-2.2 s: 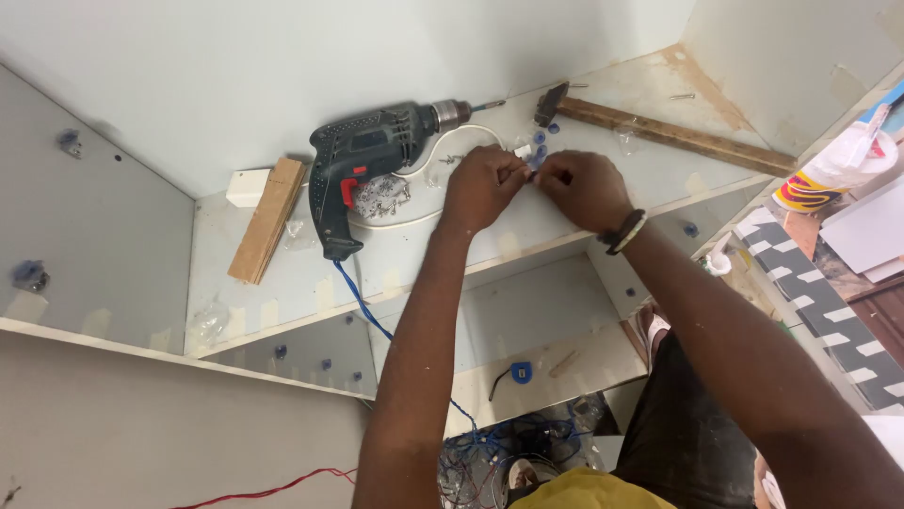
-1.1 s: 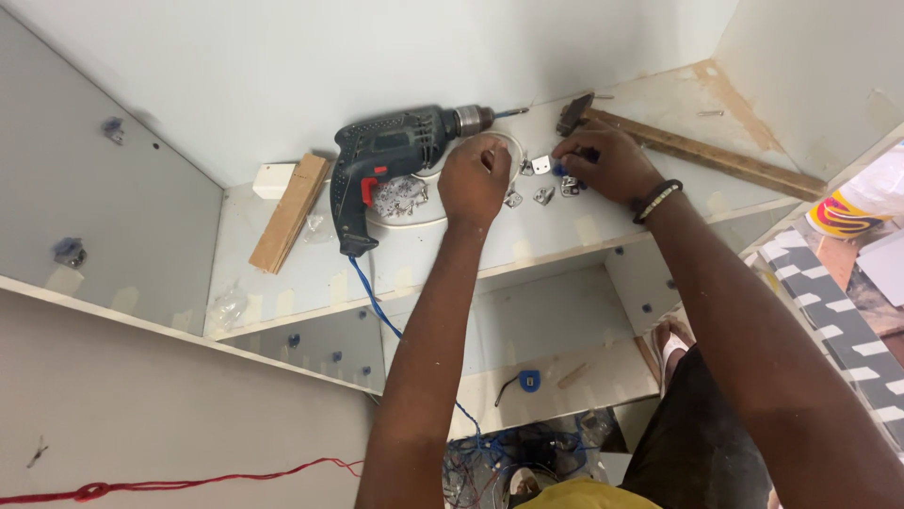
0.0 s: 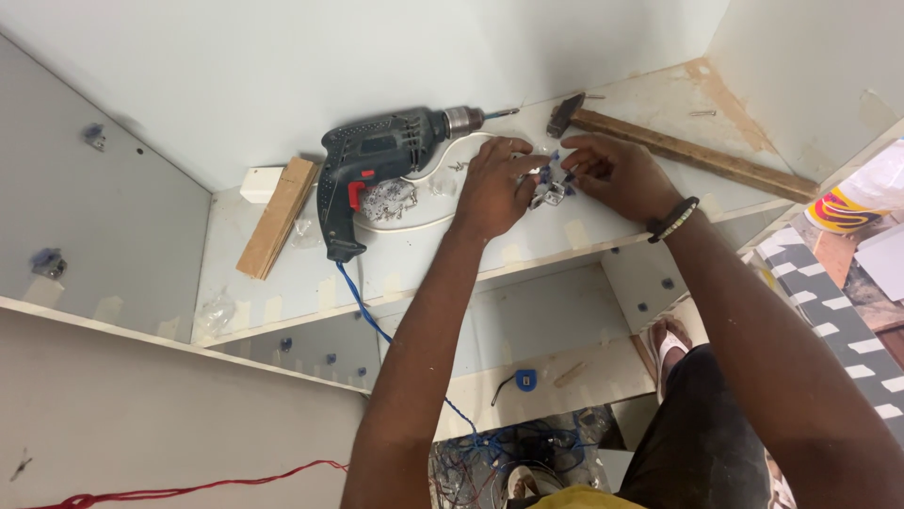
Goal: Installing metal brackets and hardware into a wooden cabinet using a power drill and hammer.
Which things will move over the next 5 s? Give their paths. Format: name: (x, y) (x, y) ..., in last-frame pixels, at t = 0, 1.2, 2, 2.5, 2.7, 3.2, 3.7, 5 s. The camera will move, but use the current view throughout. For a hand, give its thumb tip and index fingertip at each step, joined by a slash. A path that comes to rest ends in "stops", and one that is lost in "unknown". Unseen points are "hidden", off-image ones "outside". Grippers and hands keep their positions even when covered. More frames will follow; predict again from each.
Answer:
left hand: (532, 183)/(546, 161) (530, 181)/(530, 166) (517, 170)/(523, 166) (520, 176)/(532, 168) (518, 175)/(528, 160) stops
right hand: (576, 182)/(566, 146) (592, 164)/(587, 148) (580, 153)/(576, 142) (572, 187)/(561, 150) (559, 185)/(545, 151) (564, 144)/(558, 141) (640, 139)/(641, 131) (678, 347)/(671, 341)

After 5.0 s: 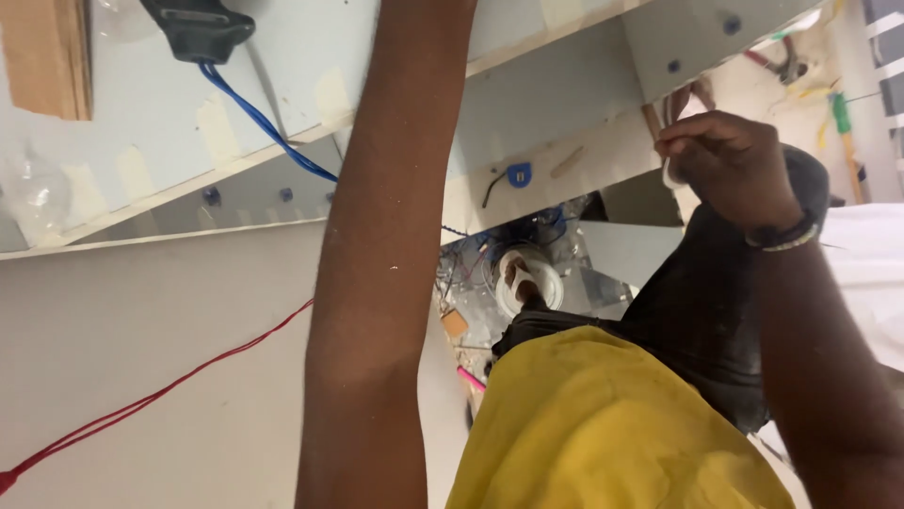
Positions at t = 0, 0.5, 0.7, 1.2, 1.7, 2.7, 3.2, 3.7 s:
right hand: (679, 143)/(671, 137) (852, 132)/(846, 140) (862, 112)/(858, 118) outside (626, 4)/outside unknown

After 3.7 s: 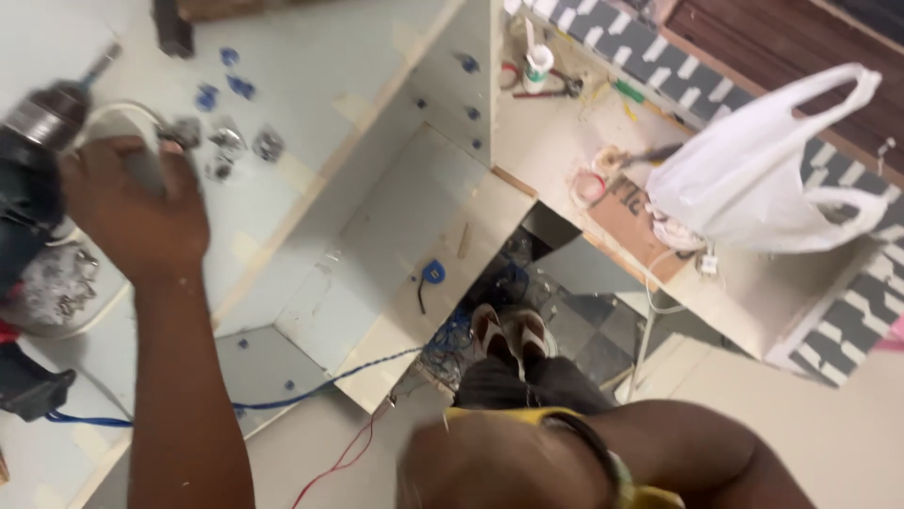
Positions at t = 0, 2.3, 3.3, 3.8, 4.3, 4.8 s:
dark green power drill: (20, 184) (20, 184) (20, 184) (37, 209) (51, 194) (91, 193)
blue plastic suction cap: hidden hidden (140, 109) (159, 105) hidden hidden
left hand: (163, 169)/(134, 158) (77, 158)/(75, 172) (90, 174)/(76, 188) outside outside outside
right hand: outside (428, 341)/(423, 313) (161, 119)/(126, 89) (181, 104)/(165, 91) (34, 188)/(50, 178) (41, 214)/(61, 213)

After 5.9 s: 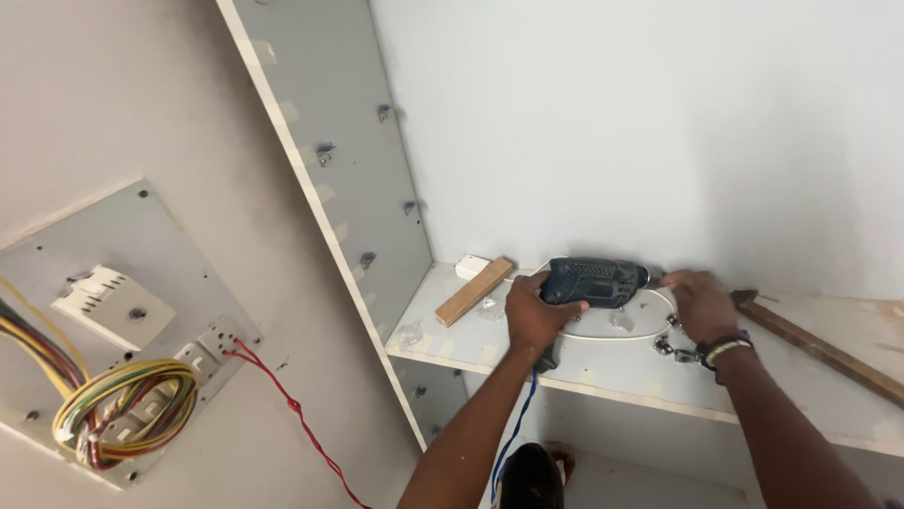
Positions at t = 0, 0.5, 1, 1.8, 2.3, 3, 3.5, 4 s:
dark green power drill: (589, 283) (581, 305) (605, 393) (610, 430) (596, 439) (590, 436) (584, 442) (561, 395)
square metal bracket: (729, 359) (729, 359) (729, 359) (729, 359) (729, 359) (755, 353) outside outside
small metal screw: hidden (785, 229) (785, 342) (757, 417) (734, 420) (695, 372) (700, 391) (794, 385)
left hand: (587, 306)/(547, 280) (563, 344)/(541, 318) (574, 424)/(582, 417) (593, 460)/(615, 433) (577, 466)/(596, 464) (565, 459)/(582, 452) (560, 463)/(578, 466) (513, 417)/(526, 389)
right hand: (673, 289)/(665, 286) (789, 285)/(775, 272) (820, 354)/(797, 341) (778, 430)/(762, 422) (752, 346)/(776, 331) (742, 334)/(749, 328) outside outside

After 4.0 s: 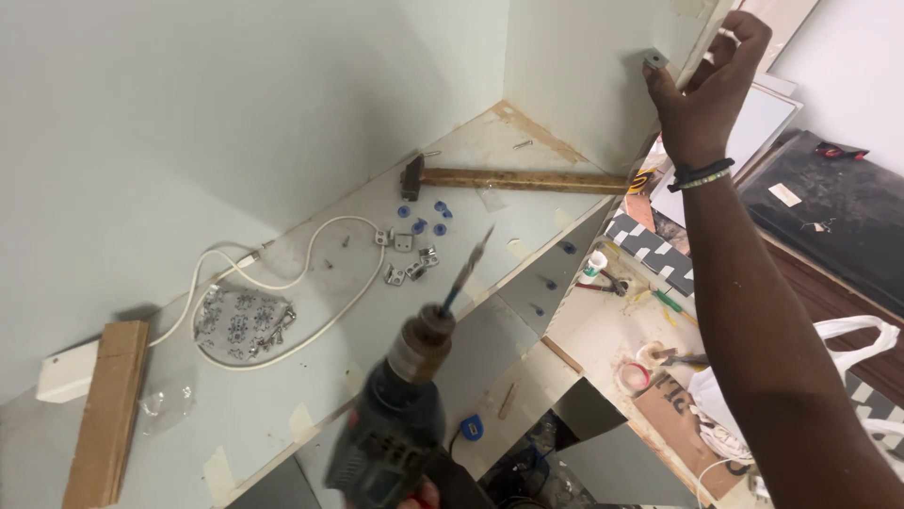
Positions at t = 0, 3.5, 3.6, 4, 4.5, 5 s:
dark green power drill: (387, 441) (474, 194) (477, 196) stops
square metal bracket: (655, 59) hidden hidden (636, 67) (631, 70) (627, 67)
small metal screw: (489, 233) hidden hidden (549, 74) (545, 76) (537, 73)
left hand: outside/(355, 466) (465, 260)/(408, 217) (467, 265)/(409, 213) stops

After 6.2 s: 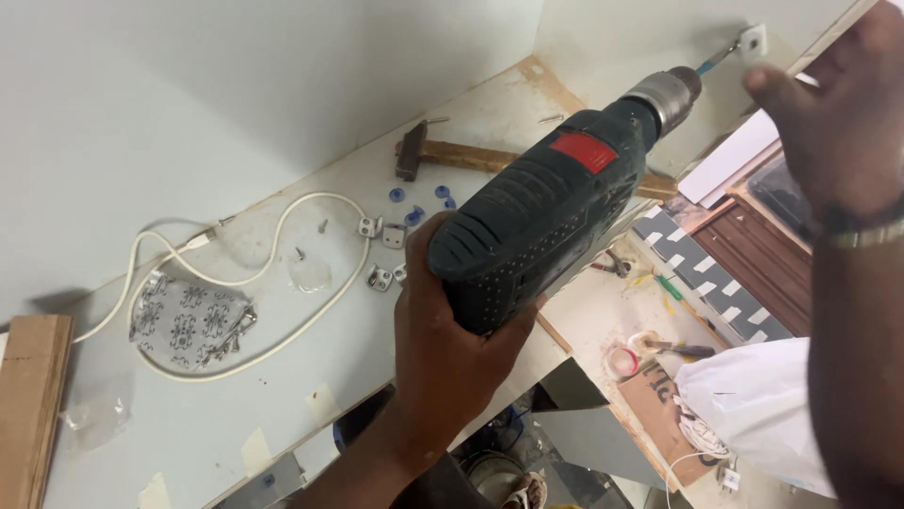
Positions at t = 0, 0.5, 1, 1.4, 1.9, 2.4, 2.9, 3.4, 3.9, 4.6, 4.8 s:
dark green power drill: (540, 209) (523, 199) (522, 212) (522, 215) (515, 214) (520, 212) (513, 213) (515, 205) (522, 211) (512, 194) (511, 200)
square metal bracket: (753, 41) (753, 41) (753, 41) (753, 41) (753, 41) (753, 41) (727, 7) outside outside outside outside
small metal screw: (734, 47) hidden hidden hidden hidden hidden (702, 48) (691, 25) (695, 25) (674, 14) (689, 19)
left hand: (536, 296)/(458, 215) (524, 288)/(441, 224) (521, 296)/(445, 220) (526, 295)/(448, 223) (530, 287)/(462, 228) (534, 288)/(460, 226) (522, 281)/(455, 220) (510, 280)/(439, 209) (517, 280)/(441, 212) (516, 263)/(444, 201) (517, 263)/(485, 238)
right hand: (755, 77)/(803, 33) (468, 452)/(440, 425) (499, 436)/(488, 446) (501, 449)/(480, 446) (706, 195)/(745, 181) (662, 91)/(824, 49) (697, 77)/(819, 34) (747, 68)/(823, 39) (763, 49)/(773, 40) (756, 63)/(756, 53) (751, 65)/(751, 54)

